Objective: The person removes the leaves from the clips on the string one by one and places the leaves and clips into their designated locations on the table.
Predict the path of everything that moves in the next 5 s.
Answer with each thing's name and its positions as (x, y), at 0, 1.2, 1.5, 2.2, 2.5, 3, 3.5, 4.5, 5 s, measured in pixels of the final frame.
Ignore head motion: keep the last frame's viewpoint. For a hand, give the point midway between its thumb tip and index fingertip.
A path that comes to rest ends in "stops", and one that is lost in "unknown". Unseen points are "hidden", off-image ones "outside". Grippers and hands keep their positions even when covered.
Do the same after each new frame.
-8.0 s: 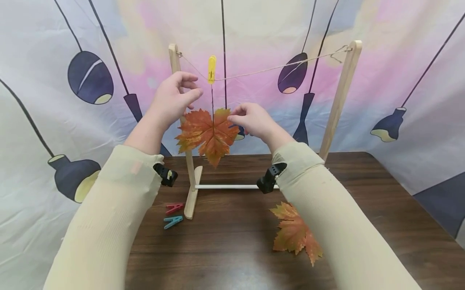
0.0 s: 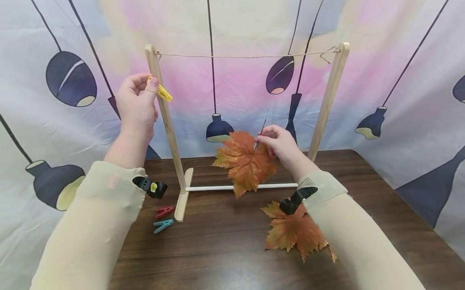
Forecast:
yellow clothespin: (162, 91) (158, 112) (155, 119) (162, 128) (166, 137) (173, 148) (175, 155) (171, 170) (171, 176)
orange maple leaf: (247, 161) (256, 172) (258, 178) (264, 186) (267, 190) (270, 197) (271, 201) (276, 209) (277, 212)
left hand: (148, 75) (145, 96) (143, 104) (149, 118) (154, 125) (163, 140) (166, 148) (161, 162) (161, 169)
right hand: (253, 136) (266, 151) (270, 156) (278, 165) (281, 169) (284, 177) (285, 182) (289, 190) (289, 192)

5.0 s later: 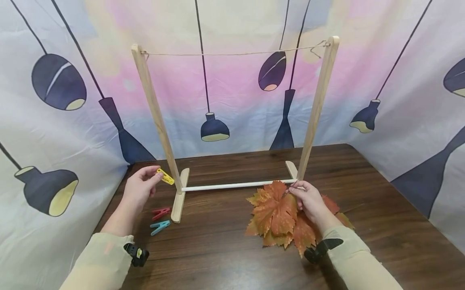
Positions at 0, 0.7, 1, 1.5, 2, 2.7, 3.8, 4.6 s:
yellow clothespin: (166, 177) (159, 192) (160, 203) (161, 211) (163, 217) (161, 226) (164, 235) (163, 238)
left hand: (155, 171) (146, 187) (148, 198) (150, 207) (150, 214) (150, 224) (150, 238) (150, 238)

